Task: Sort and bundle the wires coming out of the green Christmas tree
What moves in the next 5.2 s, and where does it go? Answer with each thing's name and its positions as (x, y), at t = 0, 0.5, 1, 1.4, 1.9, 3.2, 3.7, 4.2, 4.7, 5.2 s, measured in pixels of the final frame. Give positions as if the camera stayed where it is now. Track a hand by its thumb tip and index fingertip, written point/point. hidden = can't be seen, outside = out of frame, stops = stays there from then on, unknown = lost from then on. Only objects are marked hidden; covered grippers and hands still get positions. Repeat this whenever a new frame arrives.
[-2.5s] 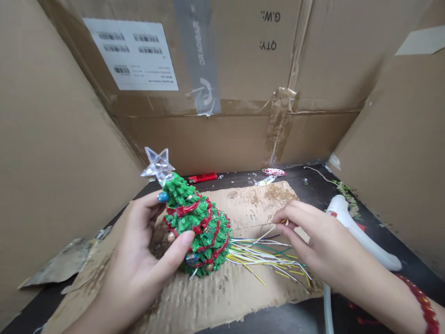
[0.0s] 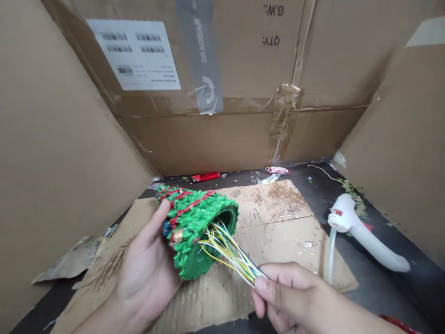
small green Christmas tree: hidden (209, 236) (221, 242) (212, 234) (197, 221) hidden (223, 273) (223, 275) stops
bundle of colored wires: (235, 256) (243, 273) (253, 290) (244, 279) (240, 280) hidden hidden hidden hidden hidden
right hand: (249, 280)/(260, 318) (252, 288)/(258, 330) (251, 300)/outside (247, 300)/outside (253, 326)/outside (265, 249)/(256, 245) (265, 276)/(245, 263) (267, 278)/(248, 277) (269, 292)/(241, 290) (259, 284)/(253, 284)

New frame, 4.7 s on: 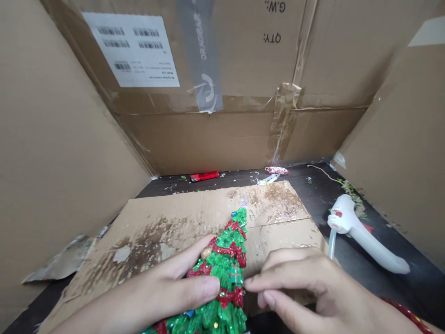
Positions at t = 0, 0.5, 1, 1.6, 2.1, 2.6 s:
left hand: (217, 279)/(222, 232) (222, 279)/(223, 234) (228, 281)/(228, 235) (227, 285)/(231, 237) (226, 279)/(226, 233) (228, 281)/(229, 234)
right hand: (266, 295)/(238, 293) (257, 287)/(250, 286) (265, 281)/(245, 282) (266, 266)/(249, 249) (265, 256)/(244, 223) (265, 254)/(247, 218)

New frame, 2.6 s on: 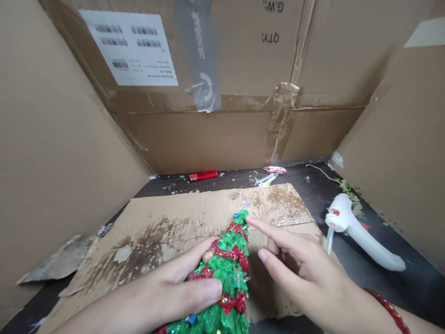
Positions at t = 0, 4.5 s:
small green Christmas tree: (222, 278) (186, 234)
left hand: (226, 279)/(228, 234) (186, 291)/(189, 213)
right hand: (263, 253)/(245, 217) (268, 272)/(250, 237)

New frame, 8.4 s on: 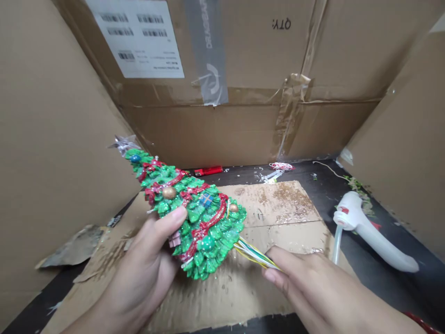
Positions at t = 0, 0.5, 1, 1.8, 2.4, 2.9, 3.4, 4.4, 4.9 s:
small green Christmas tree: (188, 209) (180, 204) (183, 209) (168, 195) (193, 206) (194, 205) (194, 207) stops
bundle of colored wires: (256, 256) (256, 258) (242, 249) (248, 253) (249, 258) (254, 263) stops
left hand: (191, 211)/(187, 188) (195, 214)/(180, 190) (178, 191)/(185, 183) (194, 211)/(175, 189) (217, 225)/(192, 194) (211, 233)/(191, 189) (200, 220)/(181, 190) (202, 217)/(183, 188) (197, 217)/(183, 188)
right hand: (268, 274)/(281, 293) (271, 276)/(287, 297) (272, 275)/(288, 299) (269, 276)/(284, 293) (275, 276)/(283, 291) (275, 268)/(282, 280) (284, 254)/(274, 246) (280, 263)/(264, 247) (275, 267)/(260, 253)

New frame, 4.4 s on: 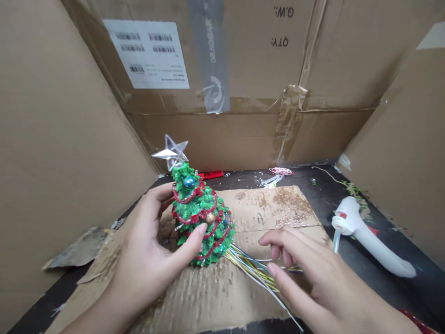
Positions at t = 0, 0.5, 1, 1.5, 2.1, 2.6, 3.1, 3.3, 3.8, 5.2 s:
left hand: (204, 220)/(186, 192) (200, 220)/(187, 192) (185, 215)/(181, 191) (182, 219)/(178, 185) (156, 202)/(177, 187) (130, 183)/(174, 180) unknown
right hand: (279, 266)/(263, 250) (275, 271)/(260, 256) (272, 275)/(258, 266) (273, 277)/(260, 270) (273, 278)/(258, 271) (272, 279)/(258, 271) (272, 280)/(258, 273) stops

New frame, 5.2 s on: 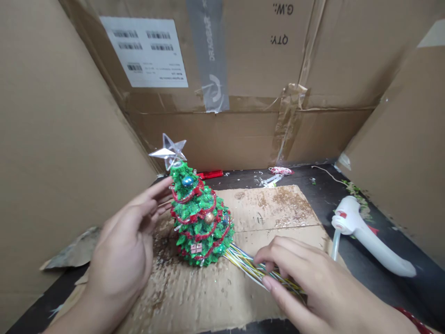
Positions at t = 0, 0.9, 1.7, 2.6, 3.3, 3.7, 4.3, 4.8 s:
right hand: (271, 280)/(257, 276) (271, 282)/(261, 282) (271, 285)/(260, 283) (271, 284)/(260, 282) (269, 284)/(254, 278) (268, 287)/(256, 284) stops

